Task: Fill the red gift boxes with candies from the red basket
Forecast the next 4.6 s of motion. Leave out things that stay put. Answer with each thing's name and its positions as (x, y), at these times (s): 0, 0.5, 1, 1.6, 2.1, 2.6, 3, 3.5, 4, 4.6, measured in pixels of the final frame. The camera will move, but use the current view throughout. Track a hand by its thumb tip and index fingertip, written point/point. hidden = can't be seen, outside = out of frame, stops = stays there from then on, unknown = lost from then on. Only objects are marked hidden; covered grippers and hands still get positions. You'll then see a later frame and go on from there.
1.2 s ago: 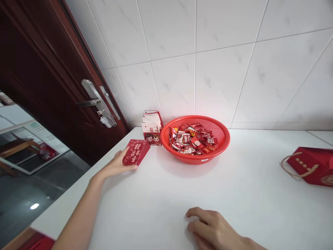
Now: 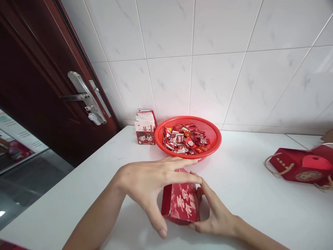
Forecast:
red floral gift box with lettering: (181, 200) (184, 181) (175, 175) (182, 199) (184, 206) (188, 181) stops
left hand: (169, 239)/(202, 182) (179, 176)/(186, 151) (174, 153)/(181, 157) (176, 190)/(190, 186) (160, 192)/(188, 189) (178, 163)/(183, 171) (179, 149)/(180, 149) (181, 142)/(184, 140) (193, 134)/(195, 133) (196, 139)/(197, 134)
right hand: (189, 225)/(190, 173) (187, 207)/(199, 168) (200, 207)/(200, 170) (190, 184)/(188, 178) (213, 204)/(198, 196) (203, 172)/(196, 162) (206, 160)/(203, 151) (201, 154)/(201, 156) (200, 153)/(202, 158) (200, 154)/(203, 158)

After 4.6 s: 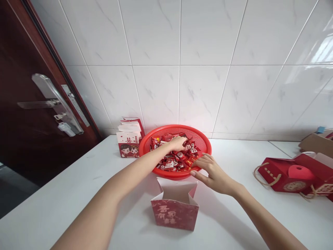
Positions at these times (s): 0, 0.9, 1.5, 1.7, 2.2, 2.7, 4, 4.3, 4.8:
left hand: (187, 150)/(188, 145) (173, 160)/(181, 158) (186, 142)/(186, 146) (191, 140)/(193, 139) (190, 147)/(196, 144) unknown
right hand: (190, 171)/(193, 175) (204, 149)/(204, 150) (211, 145)/(210, 147) (208, 145)/(208, 148) (202, 148)/(202, 146) (201, 148)/(202, 147) stops

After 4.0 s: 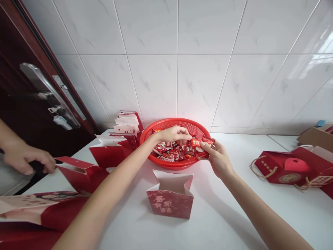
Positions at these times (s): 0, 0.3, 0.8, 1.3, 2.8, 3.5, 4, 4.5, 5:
bunch of red wrapped candies: (202, 144) (201, 144) (201, 144) (202, 144) (197, 143) (185, 184) (183, 175) (177, 176) (184, 161)
left hand: (193, 144)/(187, 143) (177, 162)/(176, 155) (182, 139)/(182, 134) (169, 137)/(173, 140) (189, 135)/(184, 133) (159, 182)/(162, 192) (160, 191)/(167, 174) (157, 193)/(174, 177) (156, 195)/(174, 170)
right hand: (200, 141)/(201, 142) (199, 141)/(201, 142) (199, 141)/(201, 142) (199, 141)/(200, 141) (198, 144)/(196, 141) (189, 178)/(191, 173) (181, 168)/(182, 169) (186, 169)/(185, 176) (175, 167)/(186, 172)

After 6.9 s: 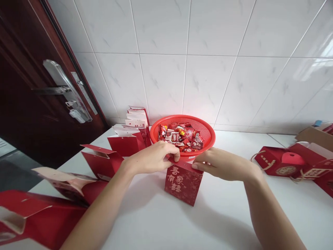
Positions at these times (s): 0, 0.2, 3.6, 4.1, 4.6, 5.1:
plain red gift box with oval window: (39, 219) (39, 219) (171, 168) (184, 172) (188, 173) (183, 179)
left hand: (170, 161)/(173, 166) (170, 162)/(172, 166) (188, 224)/(202, 215) (181, 150)/(179, 154) (182, 157)/(184, 155) (176, 163)/(185, 160)
right hand: (192, 163)/(210, 170) (187, 168)/(204, 175) (187, 160)/(180, 165) (198, 152)/(198, 146) (196, 154)/(189, 147) (198, 144)/(202, 158)

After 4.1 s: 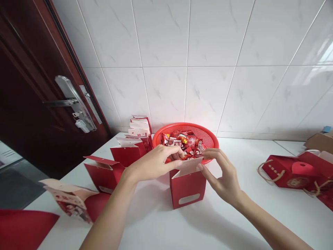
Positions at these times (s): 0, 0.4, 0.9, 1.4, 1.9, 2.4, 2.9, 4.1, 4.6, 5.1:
plain red gift box with oval window: (187, 184) (191, 184) (187, 190) (184, 193) (196, 183) (200, 191) (198, 194) stops
red plastic basket: (185, 144) (185, 144) (185, 143) (195, 146) stops
left hand: (184, 162)/(182, 165) (185, 169)/(187, 166) (179, 175)/(188, 171) (175, 173)/(184, 170) (182, 171)/(199, 169) (193, 179)/(201, 183) (184, 159)/(185, 153) (185, 164)/(187, 161) (192, 159)/(195, 155) (188, 164)/(194, 162)
right hand: (201, 163)/(202, 157) (200, 165)/(192, 157) (201, 154)/(206, 168) (208, 168)/(209, 168) (208, 173)/(195, 162) (213, 171)/(203, 159) (210, 157)/(206, 158) (208, 154)/(203, 154) (207, 154)/(202, 153) (205, 157)/(200, 153)

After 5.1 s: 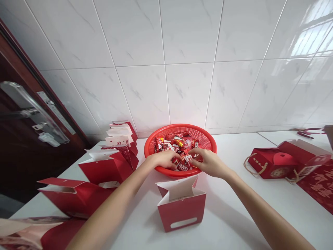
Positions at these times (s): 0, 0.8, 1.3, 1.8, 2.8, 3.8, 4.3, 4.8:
bunch of red and white wrapped candies: (186, 162) (191, 152) (190, 149) (196, 146) (200, 141) (198, 143) (198, 144) (195, 147)
left hand: (175, 169)/(182, 166) (183, 154)/(185, 149) (186, 153)/(192, 142) (193, 151)/(193, 132) (192, 143)/(190, 137) (184, 139)/(184, 139) (170, 157)/(169, 149) (180, 144)/(179, 141)
right hand: (191, 160)/(186, 156) (192, 147)/(195, 151) (190, 148)/(194, 146) (191, 148)/(192, 142) (201, 138)/(202, 137) (198, 143)/(199, 140) (197, 144)/(199, 141) (198, 146)/(198, 142)

